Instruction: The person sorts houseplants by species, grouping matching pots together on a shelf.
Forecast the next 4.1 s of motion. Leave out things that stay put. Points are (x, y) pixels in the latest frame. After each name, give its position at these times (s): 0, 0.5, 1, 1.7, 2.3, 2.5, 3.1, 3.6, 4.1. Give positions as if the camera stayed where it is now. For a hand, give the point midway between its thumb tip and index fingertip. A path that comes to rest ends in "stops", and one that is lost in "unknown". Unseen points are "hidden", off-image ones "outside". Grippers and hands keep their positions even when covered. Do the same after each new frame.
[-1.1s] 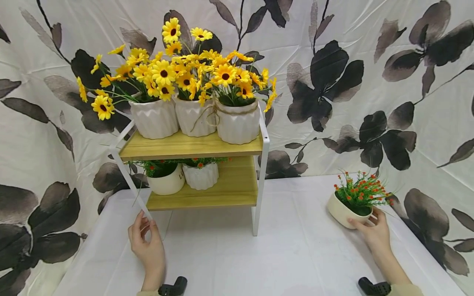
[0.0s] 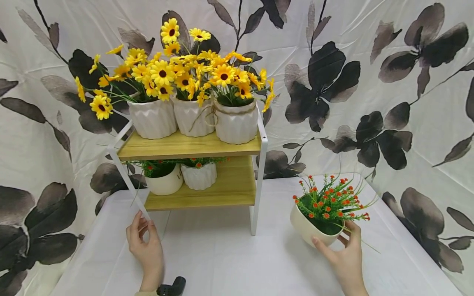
cream pot with small orange flowers: (320, 217) (294, 227) (258, 230) (236, 200) (234, 189) (233, 189) (232, 187) (232, 184) hidden
right hand: (319, 226) (291, 240) (253, 240) (232, 208) (228, 196) (227, 195) (227, 197) (222, 195) unknown

